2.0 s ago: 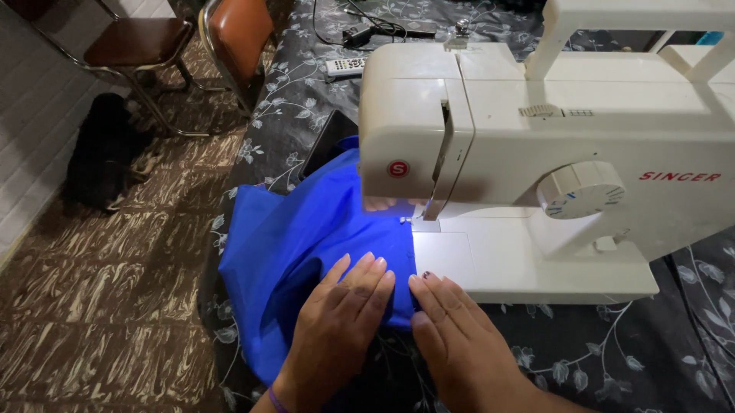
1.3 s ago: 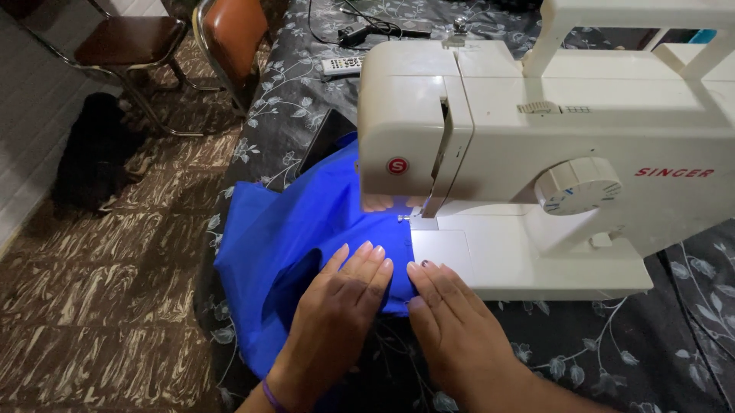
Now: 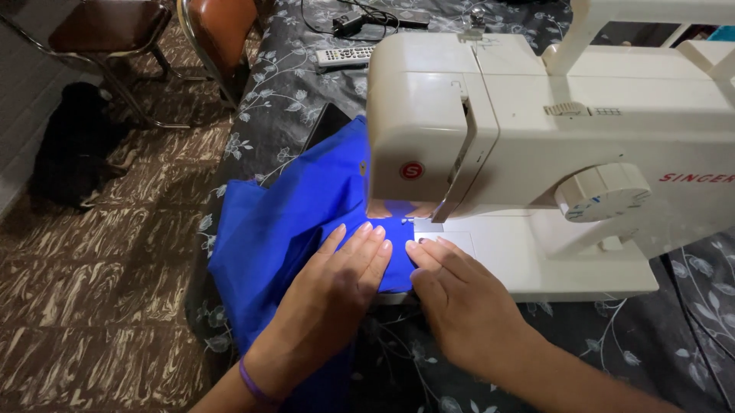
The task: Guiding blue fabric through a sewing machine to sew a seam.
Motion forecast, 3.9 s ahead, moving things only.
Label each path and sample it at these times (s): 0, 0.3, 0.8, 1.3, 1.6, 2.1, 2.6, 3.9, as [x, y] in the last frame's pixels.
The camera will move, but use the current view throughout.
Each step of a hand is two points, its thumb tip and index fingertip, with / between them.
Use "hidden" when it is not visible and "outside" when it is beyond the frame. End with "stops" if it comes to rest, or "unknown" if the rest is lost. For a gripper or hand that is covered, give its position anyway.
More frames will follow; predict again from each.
blue fabric: [296, 227] [296, 226] [294, 220] [292, 214] stops
left hand: [367, 278]/[387, 249] [368, 277]/[386, 247] [363, 268]/[385, 235] [370, 255]/[383, 226] [379, 275]/[401, 253] [374, 270]/[392, 248] [374, 259]/[391, 235] [377, 244]/[390, 225]
right hand: [426, 285]/[418, 278] [423, 278]/[410, 259] [421, 291]/[418, 272] [403, 295]/[413, 265] [403, 293]/[411, 257] [399, 297]/[412, 250] [393, 297]/[414, 244] [576, 278]/[618, 239]

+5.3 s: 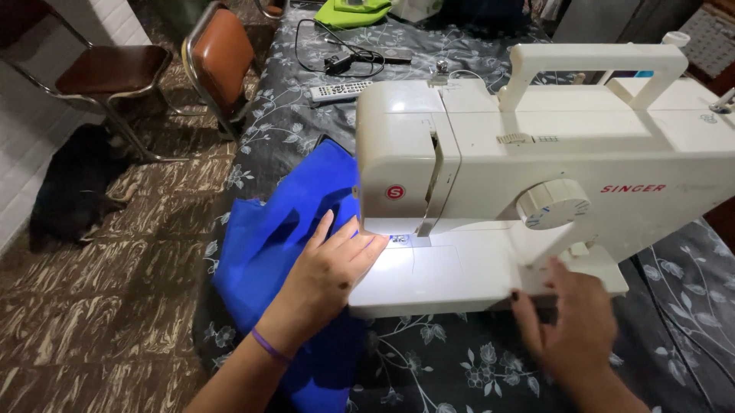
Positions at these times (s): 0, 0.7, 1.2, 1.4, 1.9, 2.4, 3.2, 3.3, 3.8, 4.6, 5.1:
blue fabric: [285, 235] [293, 231] [312, 294] [300, 280] [287, 268] [333, 315] [335, 319] [340, 320] [330, 353] [464, 348] [460, 340]
left hand: [361, 261]/[382, 242] [312, 275]/[325, 243] [427, 400]/[441, 361] [378, 320]/[394, 297] [390, 280]/[376, 237] [362, 245]/[357, 227] [353, 250]/[341, 257] [339, 272]/[326, 283] [281, 375]/[266, 399] outside [405, 316]/[427, 291]
right hand: [518, 296]/[551, 261] [453, 224]/[437, 211] [456, 222]/[474, 233] [456, 222]/[471, 231] [452, 228]/[448, 201] [441, 215]/[435, 220] [457, 221]/[450, 229] [456, 221]/[451, 224] [407, 350]/[414, 348] [523, 275]/[518, 250] [443, 278]/[444, 244]

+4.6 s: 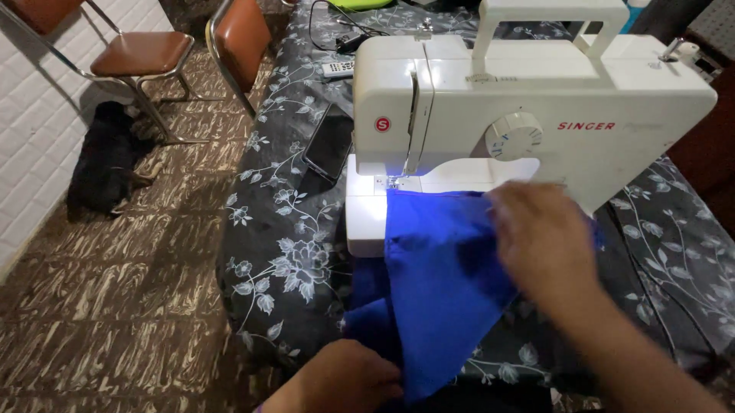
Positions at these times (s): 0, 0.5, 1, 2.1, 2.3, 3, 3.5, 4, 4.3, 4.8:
blue fabric: [446, 275] [443, 270] [461, 250] [489, 232] [464, 276] [460, 278] [452, 246] [448, 243] [450, 259] [447, 271]
left hand: [400, 394]/[378, 393] [394, 243]/[414, 224] [418, 247]/[424, 224] [413, 257]/[422, 232] [416, 257]/[423, 238] [404, 257]/[422, 232] [396, 226]/[410, 203] [396, 227]/[409, 203] [394, 226]/[408, 202] [392, 227]/[403, 212]
right hand: [498, 211]/[495, 191] [432, 221]/[435, 194] [441, 184]/[434, 185] [404, 210]/[408, 186] [412, 213]/[407, 188] [402, 222]/[409, 182] [429, 154]/[421, 151] [426, 160]/[428, 170] [426, 185]/[436, 199] [405, 215]/[414, 208]

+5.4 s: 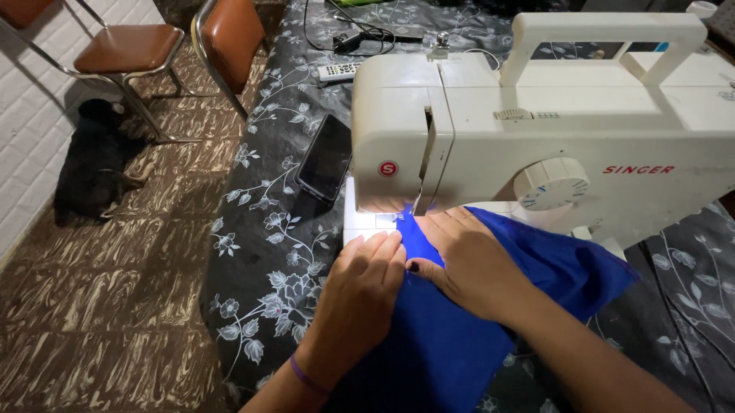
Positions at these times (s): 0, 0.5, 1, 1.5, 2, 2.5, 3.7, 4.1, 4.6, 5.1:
blue fabric: [465, 321] [469, 313] [466, 309] [454, 326] [460, 315] [462, 307] [463, 290] [466, 288] [516, 267] [528, 261]
left hand: [392, 273]/[405, 249] [395, 277]/[406, 252] [401, 283]/[409, 259] stops
right hand: [408, 263]/[418, 237] [411, 263]/[425, 237] [417, 232]/[440, 237] [423, 250]/[423, 217] [426, 239]/[423, 232] [427, 228]/[435, 233] [421, 219]/[431, 234] [412, 207]/[417, 216] [415, 251]/[417, 239] [435, 238]/[433, 229]

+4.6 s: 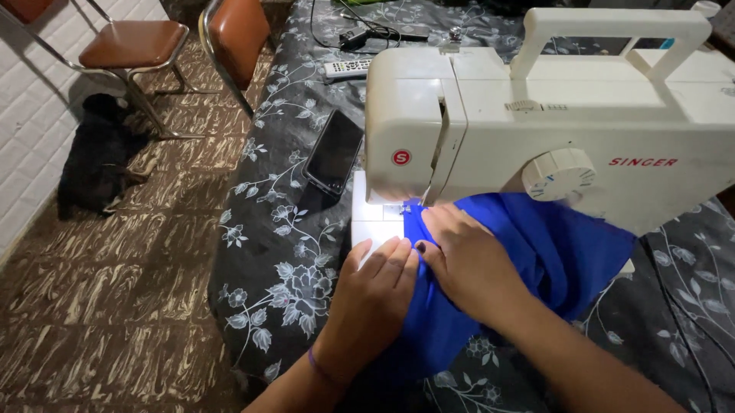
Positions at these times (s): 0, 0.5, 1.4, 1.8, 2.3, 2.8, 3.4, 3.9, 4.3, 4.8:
blue fabric: [523, 258] [533, 253] [532, 243] [537, 241] [540, 238] [529, 246] [535, 243] [537, 237] [543, 234] [542, 230]
right hand: [422, 242]/[424, 231] [442, 230]/[440, 222] [446, 217]/[460, 235] [440, 210]/[459, 228] [439, 207]/[452, 211] [428, 240]/[425, 214] [431, 229]/[432, 231] [434, 220]/[455, 236] [434, 215]/[452, 236] [438, 212]/[446, 222]

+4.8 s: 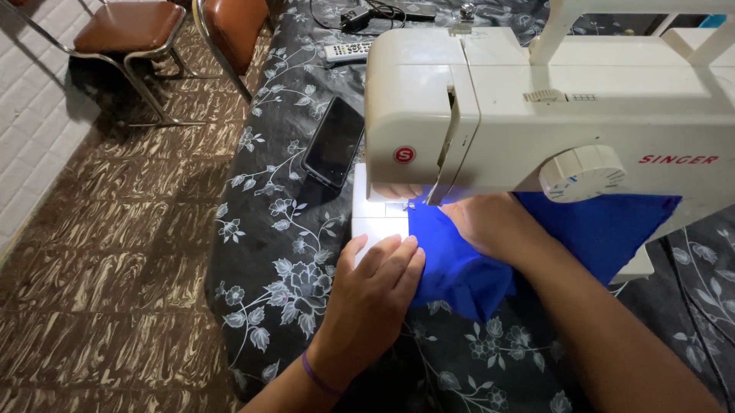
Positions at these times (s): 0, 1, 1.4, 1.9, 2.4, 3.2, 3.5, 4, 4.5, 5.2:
blue fabric: [557, 229] [515, 238] [513, 236] [506, 233] [506, 236] [507, 233] stops
left hand: [405, 275]/[421, 255] [419, 283]/[427, 270] [369, 273]/[386, 240] [365, 150]/[360, 155] [369, 154]/[366, 158] [377, 147]/[378, 155] [378, 145]/[382, 154] [374, 153]/[375, 156] [379, 152]/[368, 151] [378, 153]/[374, 157]
right hand: [444, 207]/[452, 218] [437, 316]/[432, 291] [436, 284]/[434, 285] [417, 282]/[416, 258] [421, 273]/[412, 261] [416, 274]/[410, 259] [422, 268]/[413, 252] [430, 265]/[413, 245] [434, 261]/[414, 235] [433, 260]/[414, 227]

